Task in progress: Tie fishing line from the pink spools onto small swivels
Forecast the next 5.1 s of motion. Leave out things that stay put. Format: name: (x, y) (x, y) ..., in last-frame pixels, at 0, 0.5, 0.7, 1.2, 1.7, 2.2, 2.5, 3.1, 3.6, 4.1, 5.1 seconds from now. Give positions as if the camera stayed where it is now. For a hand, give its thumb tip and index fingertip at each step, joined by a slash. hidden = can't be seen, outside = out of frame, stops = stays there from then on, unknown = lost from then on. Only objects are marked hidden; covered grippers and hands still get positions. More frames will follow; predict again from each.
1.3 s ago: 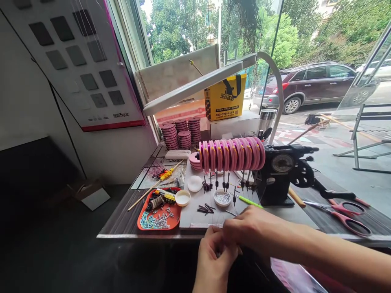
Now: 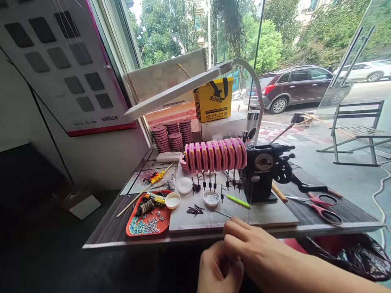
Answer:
thin fishing line: (250, 212) (259, 223) (259, 222) (257, 211) (254, 200) (255, 213) (256, 205) (257, 215) (261, 226) (257, 233) (251, 208)
left hand: (244, 259)/(242, 268) (244, 267)/(244, 265) (242, 264)/(244, 261) (248, 260)/(245, 267) (244, 242)/(241, 258) (261, 271)/(259, 276) (257, 263)/(255, 272) (253, 263)/(247, 270) (271, 278)/(273, 278) (258, 267)/(257, 278) (224, 250)/(229, 264)
right hand: (251, 265)/(238, 271) (254, 281)/(248, 286) (262, 289)/outside (244, 266)/(252, 279) (234, 242)/(240, 250) (263, 290)/outside (245, 286)/outside (246, 289)/outside (291, 287)/outside (260, 287)/outside (224, 241)/(224, 246)

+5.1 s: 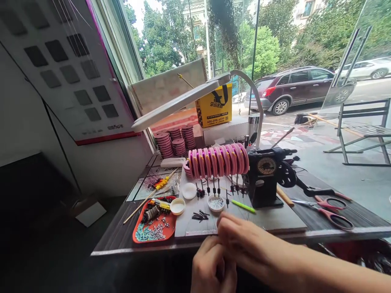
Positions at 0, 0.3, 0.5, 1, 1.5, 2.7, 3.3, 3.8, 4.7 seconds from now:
thin fishing line: (255, 213) (255, 221) (257, 223) (254, 200) (256, 221) (252, 221) (253, 218) (251, 221) (250, 222)
small metal swivel: hidden hidden (243, 258) (241, 256) (239, 253) (234, 254) hidden hidden (232, 258)
left hand: (230, 256)/(236, 271) (239, 264)/(235, 262) (241, 265)/(241, 263) (230, 254)/(241, 255) (237, 259)/(237, 261) (234, 262)/(235, 261) (230, 261)/(232, 261) (235, 263)/(236, 265) (229, 263)/(230, 262)
right hand: (230, 247)/(230, 251) (244, 273)/(239, 283) (249, 283)/(243, 286) (224, 224)/(231, 230) (244, 278)/(238, 286) (242, 290)/outside (239, 266)/(233, 273) (231, 272)/(236, 287) (238, 286)/(233, 289)

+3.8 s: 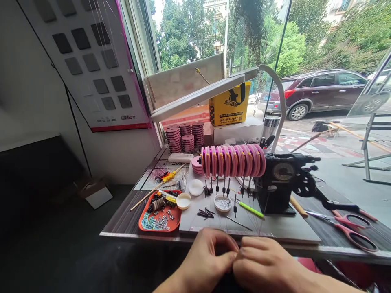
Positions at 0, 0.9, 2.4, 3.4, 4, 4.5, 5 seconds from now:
thin fishing line: (263, 223) (262, 224) (264, 207) (264, 213) (267, 208) (268, 205) (263, 216)
left hand: (241, 262)/(243, 264) (236, 261)/(237, 260) (228, 257)/(236, 260) (240, 259)/(238, 270) (229, 253)/(242, 266) (227, 249)/(241, 255) (239, 259)/(240, 268)
right hand: (241, 269)/(241, 285) (247, 285)/(238, 287) (220, 225)/(230, 234) (250, 256)/(250, 258) (251, 258)/(250, 252) (247, 251)/(244, 240) (251, 263)/(242, 269)

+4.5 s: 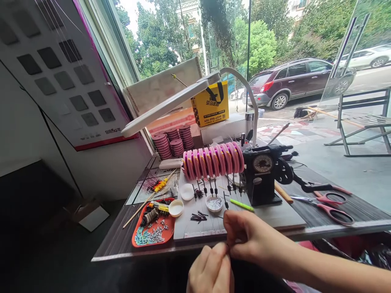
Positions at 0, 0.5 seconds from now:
thin fishing line: (252, 202) (250, 213)
left hand: (219, 254)/(232, 258) (231, 263)/(233, 272)
right hand: (238, 253)/(233, 242) (244, 264)/(235, 273)

